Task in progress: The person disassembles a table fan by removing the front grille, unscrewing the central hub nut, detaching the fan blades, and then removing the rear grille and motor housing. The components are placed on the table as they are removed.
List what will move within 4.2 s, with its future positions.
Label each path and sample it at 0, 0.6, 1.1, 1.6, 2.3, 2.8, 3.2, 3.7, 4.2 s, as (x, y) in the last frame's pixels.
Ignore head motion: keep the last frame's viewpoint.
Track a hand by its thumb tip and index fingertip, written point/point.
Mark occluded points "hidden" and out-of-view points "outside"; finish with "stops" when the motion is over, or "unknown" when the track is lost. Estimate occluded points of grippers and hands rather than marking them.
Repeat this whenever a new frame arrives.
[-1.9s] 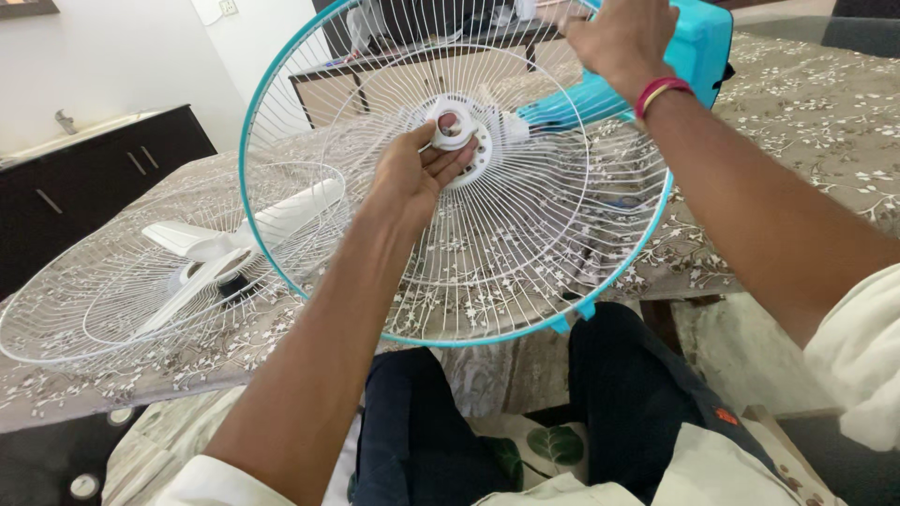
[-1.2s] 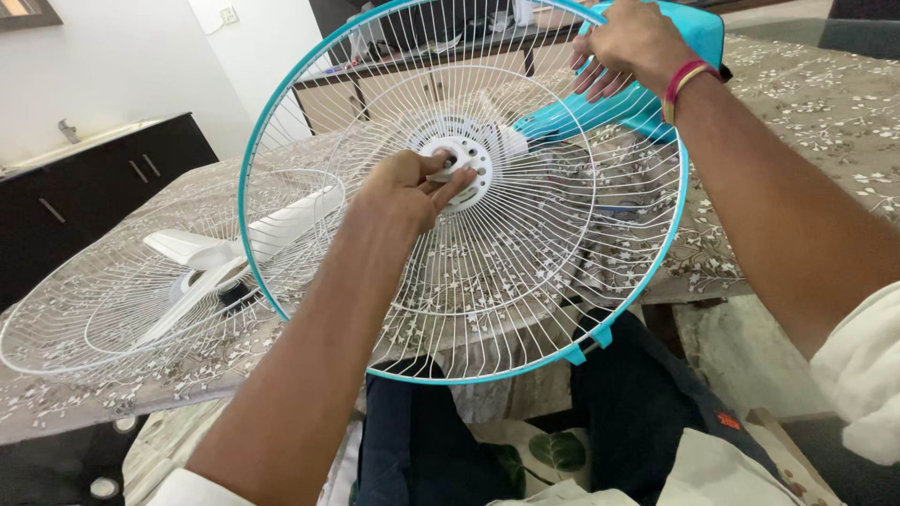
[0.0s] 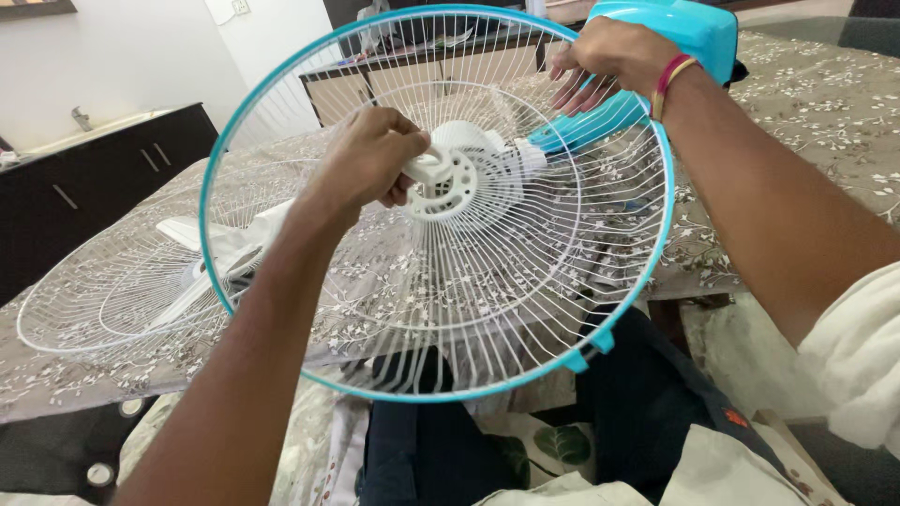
blue-rimmed wire fan grille: (439, 194) (266, 120) (170, 230) (174, 242) (194, 242) stops
white plastic ring nut: (429, 166) (254, 141) (233, 212) (229, 231) hidden hidden hidden hidden hidden
left hand: (422, 137)/(419, 154) (233, 128)/(214, 118) (223, 202)/(206, 203) (230, 240)/(206, 232) (406, 224)/(391, 214) (433, 224)/(417, 211) (437, 231)/(425, 214) (438, 243)/(421, 193) (457, 252)/(423, 184)
right hand: (560, 55)/(558, 75) (439, 84)/(441, 93) (321, 161)/(335, 181) (322, 171)/(352, 191) (442, 113)/(427, 118) (529, 185)/(527, 171) (506, 194)/(509, 179) (500, 206)/(537, 181) (506, 216)/(520, 192)

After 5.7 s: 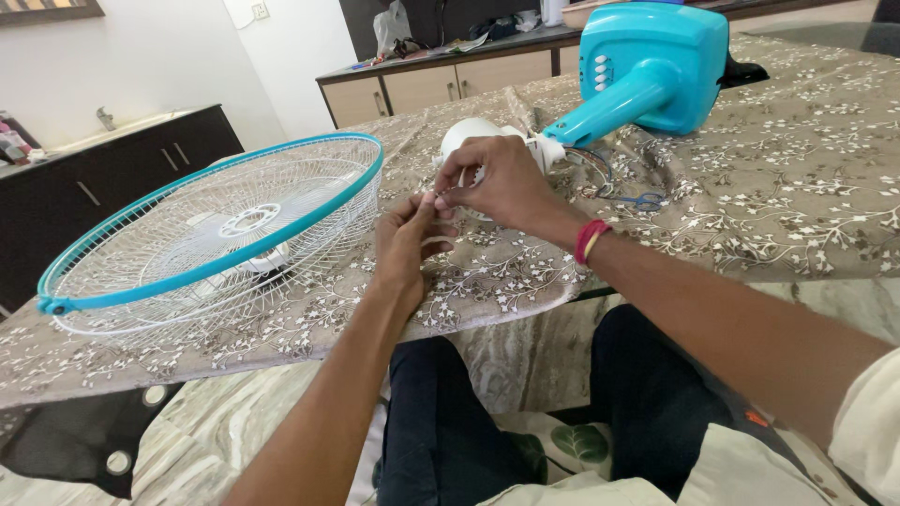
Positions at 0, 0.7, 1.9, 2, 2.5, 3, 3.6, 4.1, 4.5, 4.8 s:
left hand: (429, 195)/(443, 206) (375, 250)/(370, 246) (383, 231)/(381, 230) (402, 227)/(399, 224) (474, 203)/(446, 191) (478, 197)/(444, 192) (478, 212)/(449, 166) (470, 216)/(444, 167) (464, 196)/(438, 192) (459, 197)/(435, 189)
right hand: (438, 203)/(441, 185) (474, 177)/(471, 158) (524, 167)/(540, 140) (522, 166)/(535, 137) (514, 170)/(531, 140) (518, 173)/(532, 139) (503, 170)/(493, 134) (503, 172)/(480, 136) (497, 175)/(474, 145) (489, 161)/(469, 137)

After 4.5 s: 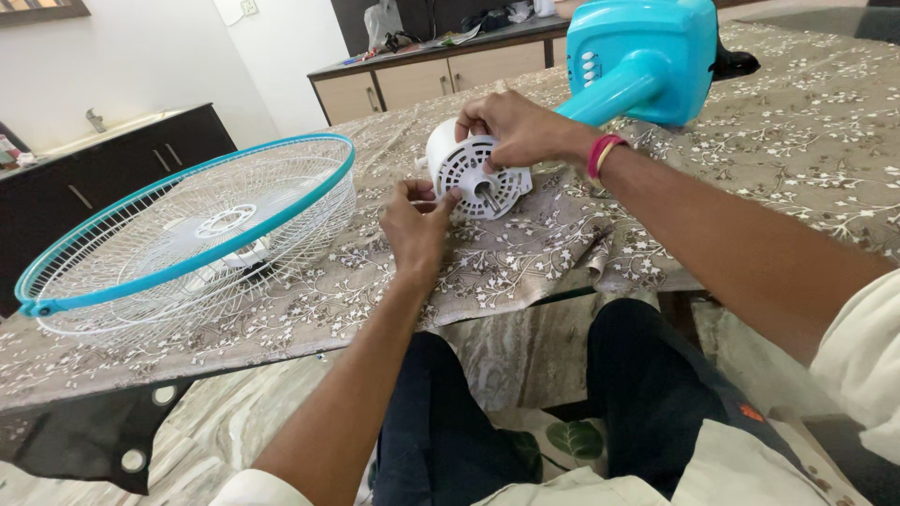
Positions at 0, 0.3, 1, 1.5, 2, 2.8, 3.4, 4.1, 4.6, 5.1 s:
turquoise fan body with motor: (610, 96) (608, 96) (609, 98) (611, 96) (616, 97) (622, 96) (622, 101) (650, 118) (655, 117) (661, 118)
white cylindrical motor cover: (444, 141) (443, 144) (442, 144) (447, 141) (452, 140) (445, 149) (434, 154) (433, 155) (435, 152) (445, 172)
left hand: (457, 195)/(431, 191) (451, 196)/(428, 189) (455, 193)/(428, 189) (455, 212)/(433, 207) (454, 211)/(438, 211) (457, 200)/(442, 198) (456, 199)/(436, 198) (453, 195)/(436, 195) (461, 202)/(437, 194) (419, 178)/(430, 193)
right hand: (490, 173)/(466, 143) (482, 160)/(461, 136) (482, 176)/(470, 141) (499, 166)/(474, 131) (514, 184)/(500, 126) (500, 159)/(469, 128) (471, 188)/(459, 147) (468, 188)/(462, 140) (475, 191)/(469, 152) (494, 182)/(484, 147)

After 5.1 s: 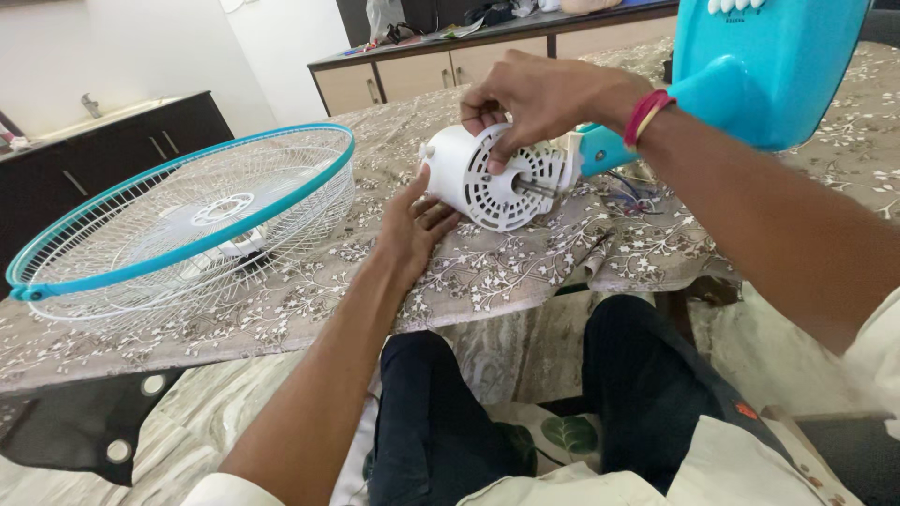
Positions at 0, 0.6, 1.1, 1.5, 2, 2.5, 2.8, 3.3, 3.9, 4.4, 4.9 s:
turquoise fan body with motor: (675, 112) (637, 121) (652, 117) (644, 126) (656, 115) (657, 113) (662, 114) (661, 116) (659, 114) (658, 115) (650, 116)
white cylindrical motor cover: (450, 163) (437, 154) (446, 161) (444, 159) (442, 158) (433, 157) (430, 153) (434, 154) (430, 153) stops
left hand: (423, 168)/(434, 185) (413, 157)/(456, 172) (419, 158)/(456, 173) (407, 165)/(454, 178) (428, 155)/(469, 171) (437, 155)/(471, 171) (436, 156)/(464, 170) (436, 153)/(470, 162) (437, 157)/(473, 160) (422, 155)/(466, 154) (417, 159)/(453, 177)
right hand: (501, 175)/(492, 138) (491, 130)/(484, 93) (551, 147)/(570, 154) (542, 196)/(531, 202) (541, 169)/(533, 190) (526, 159)/(530, 171) (517, 169)/(516, 185) (479, 164)/(461, 188) (480, 161)/(472, 183) (468, 182)/(457, 192) (521, 163)/(550, 211)

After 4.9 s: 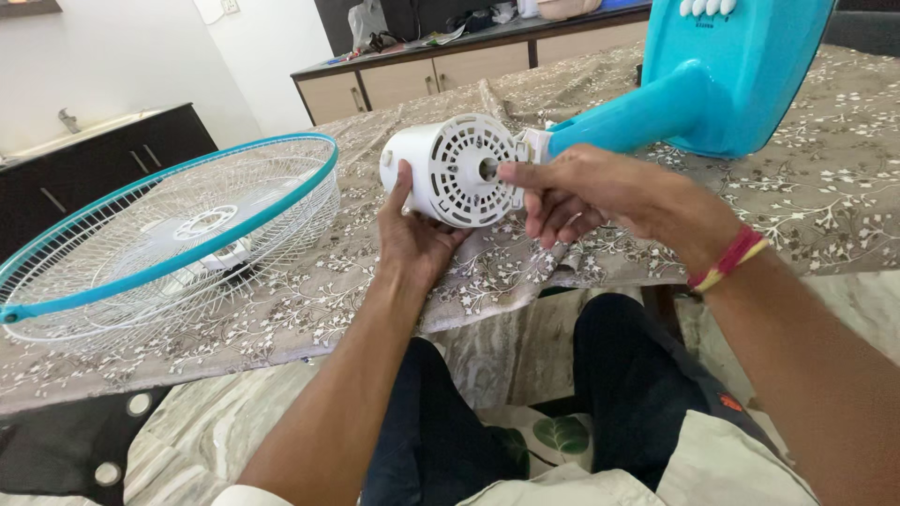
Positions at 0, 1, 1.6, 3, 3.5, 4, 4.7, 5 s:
turquoise fan body with motor: (629, 119) (632, 125) (629, 125) (623, 125) (622, 125) (618, 135) stops
white cylindrical motor cover: (408, 163) (422, 167) (419, 169) (407, 140) (411, 139) (380, 148) (496, 136) (496, 136)
left hand: (401, 168)/(438, 184) (384, 169)/(404, 185) (376, 148)/(413, 155) (353, 113)/(397, 152) (387, 114)/(424, 125) (339, 111)/(371, 124) (372, 158)/(380, 172) (390, 172)/(408, 186)
right hand: (503, 169)/(534, 216) (486, 193)/(511, 228) (483, 187)/(508, 220) (475, 179)/(495, 208) (470, 193)/(482, 216) (470, 222)/(476, 245) (462, 221)/(483, 247) (457, 210)/(465, 232)

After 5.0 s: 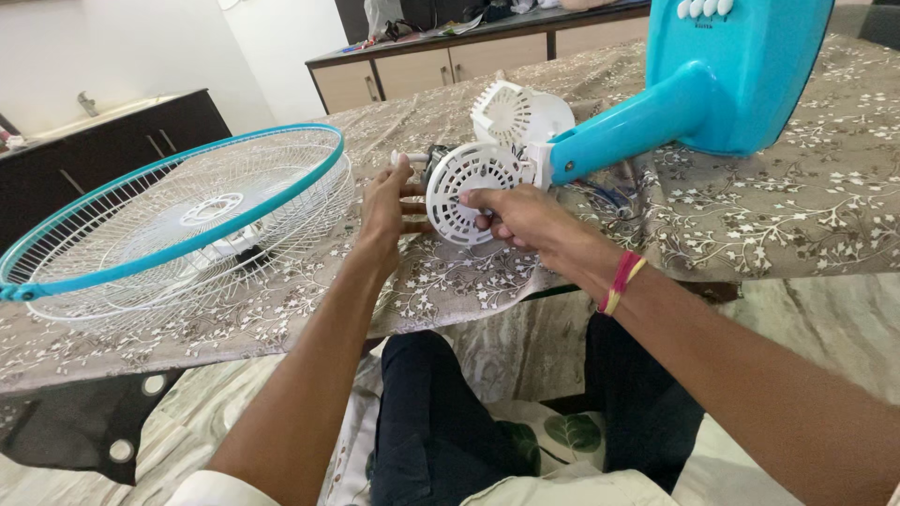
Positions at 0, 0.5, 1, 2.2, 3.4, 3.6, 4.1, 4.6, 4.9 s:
white cylindrical motor cover: (522, 117) (522, 117) (493, 120) (489, 111) stops
left hand: (400, 160)/(417, 175) (410, 177)/(434, 193) (430, 178)/(423, 168) (409, 177)/(427, 172) (413, 183)/(428, 177) (413, 184)/(428, 178) (411, 183)/(426, 177) (415, 183)/(414, 175) (434, 189)/(433, 179)
right hand: (466, 199)/(474, 221) (471, 164)/(492, 234) (526, 126)/(537, 102) (460, 203)/(473, 187) (452, 207)/(470, 198) (453, 204)/(468, 198) (460, 206)/(471, 193) (452, 188)/(463, 183) (444, 194)/(453, 185)

